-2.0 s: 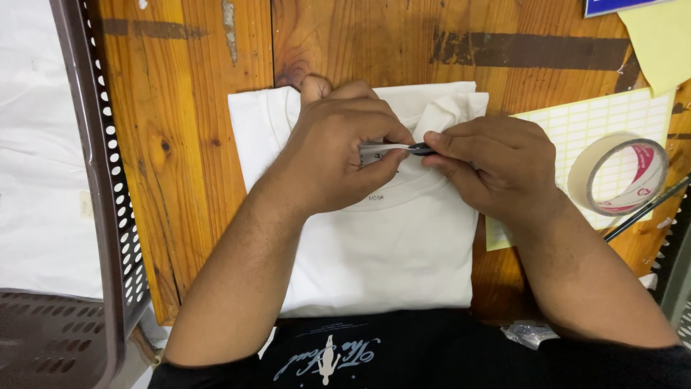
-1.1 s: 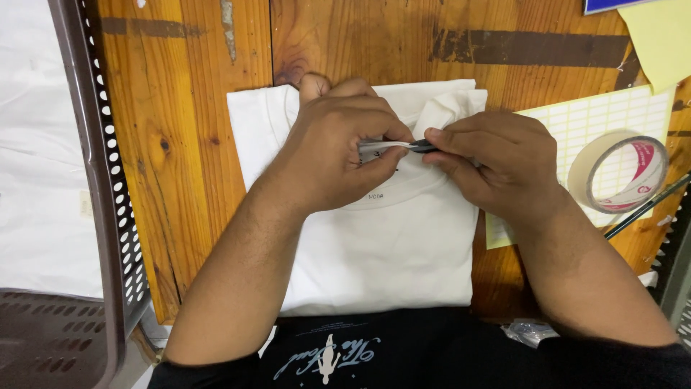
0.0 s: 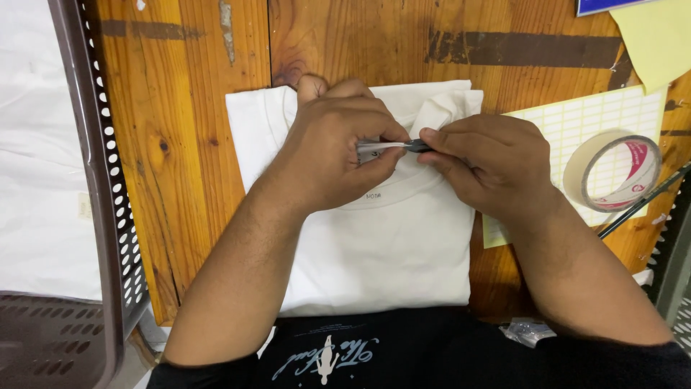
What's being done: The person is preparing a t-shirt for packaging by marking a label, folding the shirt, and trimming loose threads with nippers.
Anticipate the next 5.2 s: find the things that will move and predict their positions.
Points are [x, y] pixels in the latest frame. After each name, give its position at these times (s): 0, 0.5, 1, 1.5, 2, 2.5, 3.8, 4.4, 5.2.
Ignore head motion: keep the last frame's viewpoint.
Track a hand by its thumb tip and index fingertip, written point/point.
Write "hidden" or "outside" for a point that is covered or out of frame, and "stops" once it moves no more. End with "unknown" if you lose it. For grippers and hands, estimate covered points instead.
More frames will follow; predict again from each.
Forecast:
folded white t-shirt: [370, 203] [371, 203] [370, 204] [361, 210] [362, 211] [360, 227] [334, 234] [325, 208] [321, 197]
black thread nippers: [420, 146] [428, 141] [471, 147] [499, 117] [509, 108] [631, 170] [344, 134] [372, 136] [369, 143]
left hand: [405, 149]/[405, 152] [408, 149]/[405, 154] [362, 157]/[353, 114] [294, 139]/[287, 136] [288, 105]/[263, 104] [220, 121]/[230, 104] [262, 145]/[267, 142] [269, 158]/[274, 141] [301, 157]/[289, 147]
right hand: [416, 153]/[428, 139] [428, 147]/[437, 135] [460, 141]/[447, 97] [459, 103]/[475, 96] [478, 92]/[491, 76] [608, 131]/[586, 98] [315, 139]/[326, 141] [318, 158]/[313, 126] [324, 155]/[319, 141]

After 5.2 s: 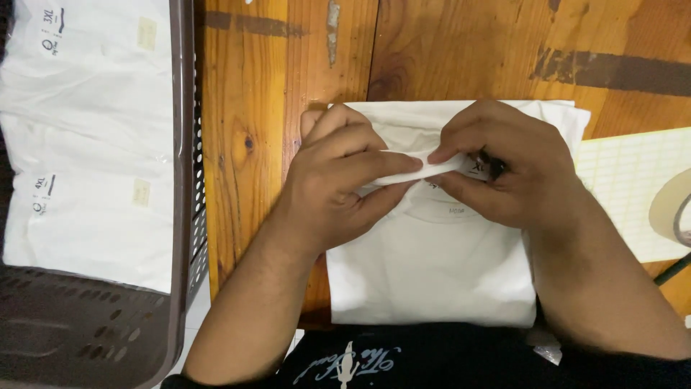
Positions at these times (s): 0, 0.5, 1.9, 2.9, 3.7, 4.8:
folded white t-shirt: [436, 216] [439, 214] [438, 227] [441, 223] [441, 224] [472, 229]
black thread nippers: [491, 164] [502, 172] [521, 150] outside [464, 183] [615, 183]
yellow sheet of white labels: [639, 199] [639, 199] [639, 199] [639, 199] [639, 199] [690, 163]
roll of masking tape: [676, 207] [676, 207] [676, 207] [676, 207] [676, 207] outside
dark pen: [673, 272] [673, 272] [673, 272] [673, 272] [673, 272] outside
left hand: [421, 174]/[419, 165] [407, 166]/[417, 166] [424, 181]/[421, 173] [423, 180]/[420, 172] [424, 185]/[423, 177] [425, 177]/[420, 172]
right hand: [434, 172]/[434, 157] [425, 187]/[436, 157] [497, 164]/[520, 114] outside [451, 190]/[468, 173] [610, 198]/[632, 157]

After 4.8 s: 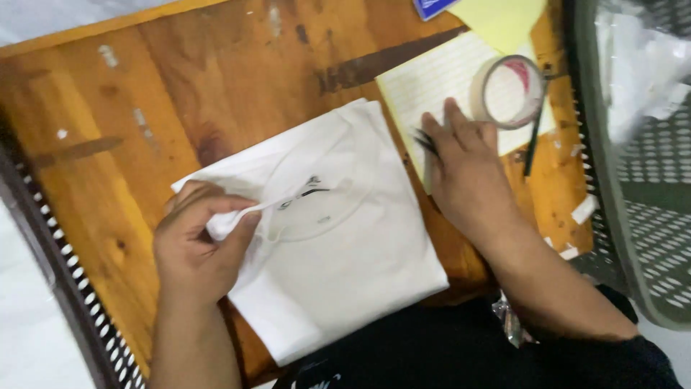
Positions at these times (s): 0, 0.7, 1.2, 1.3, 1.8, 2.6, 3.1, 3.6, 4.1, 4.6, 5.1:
folded white t-shirt: [318, 232] [275, 241] [278, 238] [277, 239] [274, 243] stops
black thread nippers: [428, 143] [308, 190] [283, 201] [282, 200] [272, 203] [266, 205] [262, 208] [262, 211] [257, 213] stops
yellow sheet of white labels: [464, 106] [438, 110] stops
roll of masking tape: [507, 92] [467, 111] stops
dark pen: [537, 122] [515, 154] [504, 170] stops
left hand: [256, 208]/[247, 207] [244, 214]/[239, 205] [254, 215]/[238, 202] [252, 214]/[239, 202] [244, 214]/[235, 207] [247, 218]/[238, 212] [250, 220]/[241, 214] [250, 222]/[242, 216] [249, 223]/[241, 216] [250, 224]/[246, 216] [255, 226]/[247, 218]
right hand: [434, 156]/[425, 119] [300, 213]/[288, 171] [285, 211]/[272, 185] [286, 209]/[275, 184] [278, 209]/[275, 194] [270, 212]/[272, 193] [264, 215]/[269, 199] [265, 216]/[267, 200] [258, 217]/[266, 205] stops

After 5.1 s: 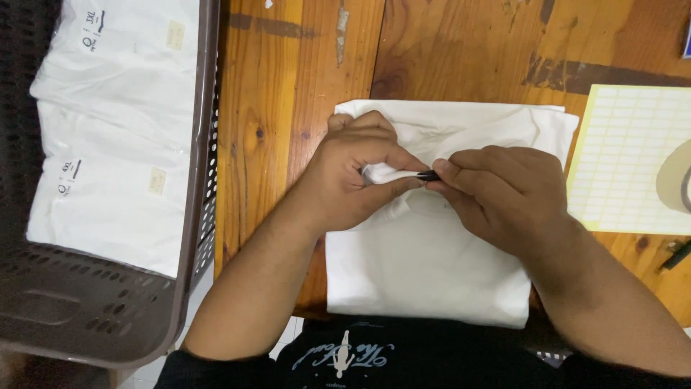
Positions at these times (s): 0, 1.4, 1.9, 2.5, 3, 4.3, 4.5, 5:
black thread nippers: [430, 175] [423, 179] [421, 182] [419, 182] [439, 174] [423, 184] [421, 184] [481, 164]
left hand: [423, 185]/[425, 173] [422, 190]/[425, 177] [423, 195]/[422, 182] [424, 195]/[424, 185] [412, 176]/[419, 168] [415, 186]/[419, 184] [415, 187]/[419, 186] [422, 177]/[419, 155]
right hand: [430, 180]/[443, 170] [425, 182]/[437, 174] [430, 178]/[436, 176] [431, 176]/[433, 179] [444, 173]/[449, 168] [425, 182]/[436, 177] [422, 183]/[432, 177] [455, 172]/[478, 140]

